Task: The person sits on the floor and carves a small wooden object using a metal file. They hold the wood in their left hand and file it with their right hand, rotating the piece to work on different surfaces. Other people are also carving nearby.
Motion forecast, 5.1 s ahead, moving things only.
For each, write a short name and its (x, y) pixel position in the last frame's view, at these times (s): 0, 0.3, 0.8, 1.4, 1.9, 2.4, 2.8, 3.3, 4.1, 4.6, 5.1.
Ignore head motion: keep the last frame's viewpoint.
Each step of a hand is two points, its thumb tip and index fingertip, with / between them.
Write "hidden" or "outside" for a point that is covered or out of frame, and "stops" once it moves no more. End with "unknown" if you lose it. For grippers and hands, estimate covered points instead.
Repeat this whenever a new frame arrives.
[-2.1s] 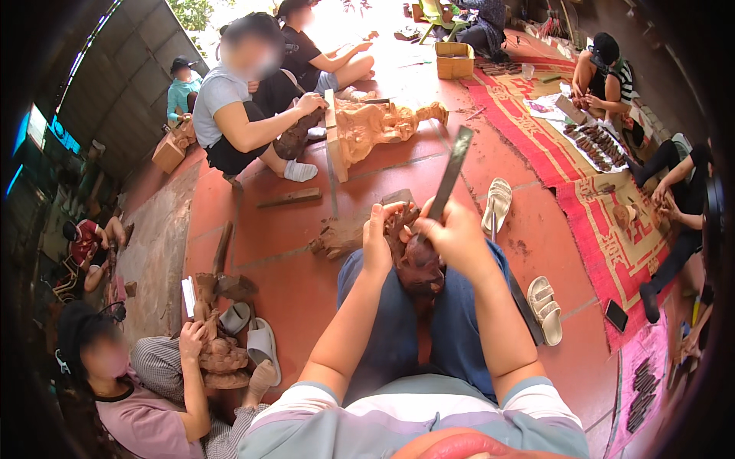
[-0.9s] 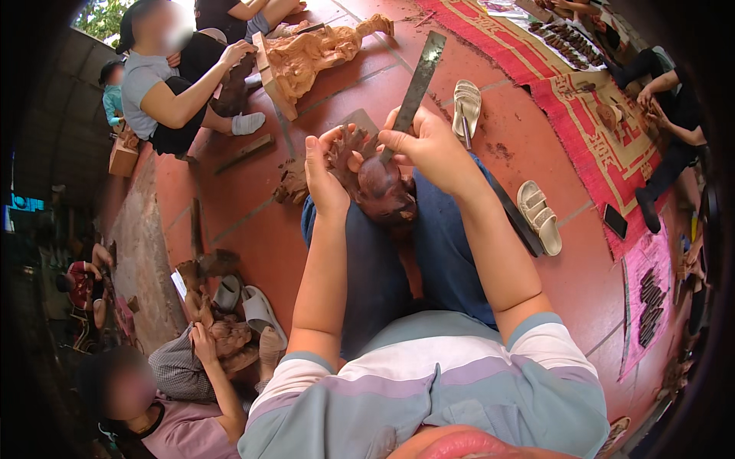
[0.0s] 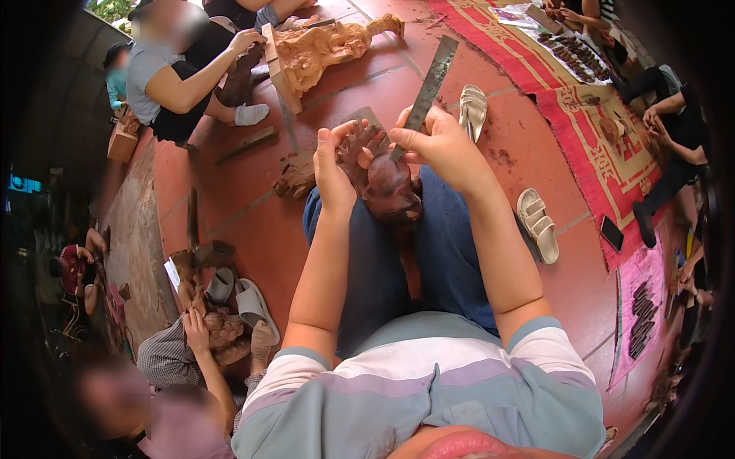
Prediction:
flat metal file: (425, 98) (426, 87) (468, 89) (418, 84) (408, 101) (421, 89) (397, 98) (413, 86) (393, 88) (372, 94) (392, 91)
left hand: (315, 131)/(358, 126) (322, 133)/(359, 126) (333, 129)/(368, 124) (328, 133)/(366, 127) (324, 132)/(359, 125) stops
right hand: (392, 128)/(399, 131) (394, 129)/(400, 128) (428, 117)/(430, 113) (396, 135)/(394, 128) (384, 144)/(386, 136) (387, 131)/(393, 125) (380, 141)/(382, 136) (385, 137)/(386, 133) (380, 133)/(383, 131) (376, 143)/(378, 134) (377, 144)/(379, 137)

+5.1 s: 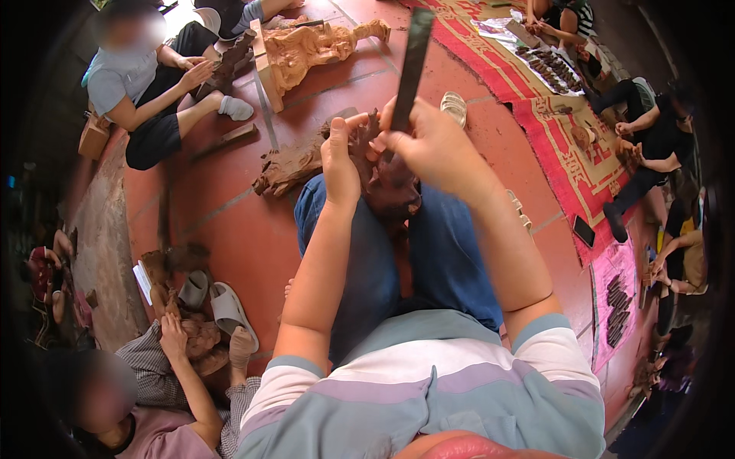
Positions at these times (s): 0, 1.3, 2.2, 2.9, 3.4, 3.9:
flat metal file: (408, 85) (426, 82) (429, 95) (450, 90) (412, 86) (390, 88)
right hand: (388, 134)/(390, 128) (393, 130)/(394, 123) (400, 135)/(404, 131) (403, 130)/(411, 127) (390, 125)/(392, 121) (382, 140)/(383, 132)

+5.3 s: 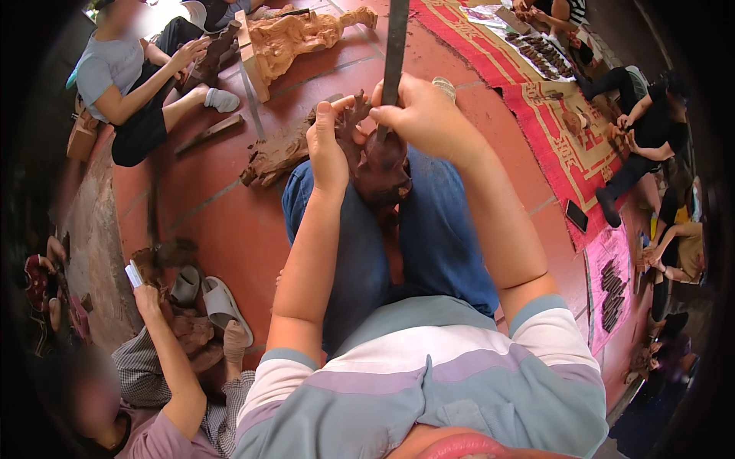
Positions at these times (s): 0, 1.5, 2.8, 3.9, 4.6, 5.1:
flat metal file: (393, 62) (491, 129) (479, 150) (480, 141) (497, 144) (474, 152)
left hand: (318, 103)/(355, 101) (437, 251)/(454, 224) (379, 150)/(385, 125) (372, 147)/(374, 124) (348, 142)/(361, 126) (357, 134)/(370, 123)
right hand: (377, 107)/(380, 103) (471, 122)/(469, 122) (451, 138)/(452, 130) (444, 133)/(447, 124) (452, 142)/(454, 135) (439, 155)/(439, 146)

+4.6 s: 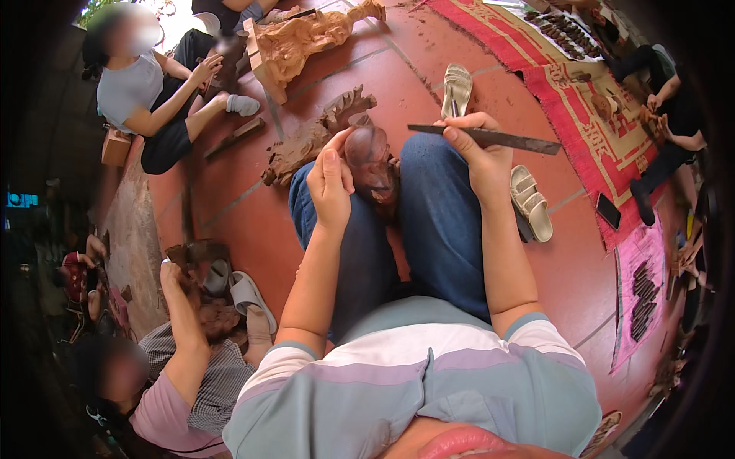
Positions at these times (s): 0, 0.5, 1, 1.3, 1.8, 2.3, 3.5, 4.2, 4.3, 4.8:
flat metal file: (485, 137) (457, 149) (471, 152) (483, 142) (443, 155) (502, 136) (452, 89) (458, 98) (449, 102) (451, 87)
dark brown carved wooden figurine: (370, 161) (373, 159) (373, 162) (369, 159) (366, 155) (369, 155) (375, 117) stops
left hand: (326, 150)/(346, 131) (334, 141)/(354, 126) (332, 142)/(355, 127) (336, 155)/(340, 133) (392, 169)/(320, 126) (383, 155)/(320, 98) (385, 122)/(328, 79) (390, 122)/(325, 83) (392, 123)/(326, 85) (392, 134)/(328, 93)
right hand: (433, 140)/(435, 132) (418, 154)/(417, 145) (425, 156)/(427, 150) (433, 145)/(436, 138) (421, 147)/(423, 142) (466, 127)/(471, 123) (406, 85)/(411, 80) (405, 94)/(408, 88) (395, 97)/(398, 92) (399, 86)/(402, 79)

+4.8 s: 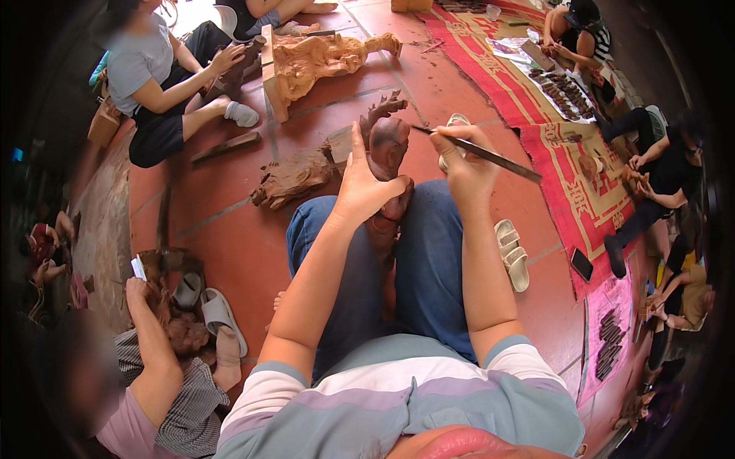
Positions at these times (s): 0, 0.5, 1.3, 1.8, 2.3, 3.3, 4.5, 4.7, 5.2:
flat metal file: (478, 151) (446, 157) (478, 150) (455, 161) (474, 165) (473, 168) (455, 165) (487, 154) (455, 154)
right hand: (429, 140)/(434, 134) (405, 152)/(409, 147) (437, 144)/(445, 139) (432, 149)/(439, 147) (429, 152)/(434, 147) (420, 157)/(426, 153) (406, 157)/(414, 153) (430, 144)/(437, 141) (418, 149)/(426, 146)

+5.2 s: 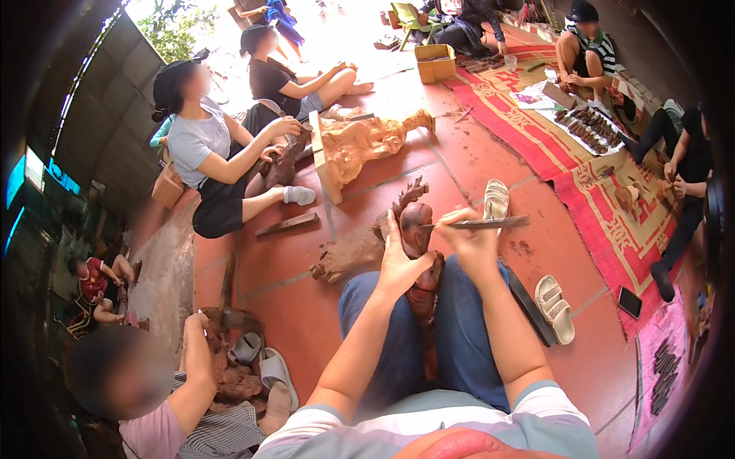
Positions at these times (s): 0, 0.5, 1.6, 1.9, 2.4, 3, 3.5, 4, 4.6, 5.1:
flat metal file: (474, 225) (479, 235) (492, 224) (503, 217) (521, 222) (517, 230) (499, 226) stops
dark brown carved wooden figurine: (417, 243) (420, 240) (414, 240) (414, 241) (422, 239) (423, 260) (414, 264) stops
left hand: (432, 255)/(387, 214) (433, 255)/(388, 214) (430, 253)/(384, 211) (430, 253)/(383, 211) (434, 255)/(391, 211) (434, 270)/(415, 228) (413, 274)/(392, 231) unknown
right hand: (442, 226)/(449, 222) (438, 232)/(442, 229) (448, 220)/(452, 215) (466, 206)/(470, 203) (486, 213)/(492, 215) (486, 226)/(491, 225) (469, 223)/(476, 221) (474, 223)/(478, 220) (473, 222)/(477, 221) (478, 224)/(482, 221)

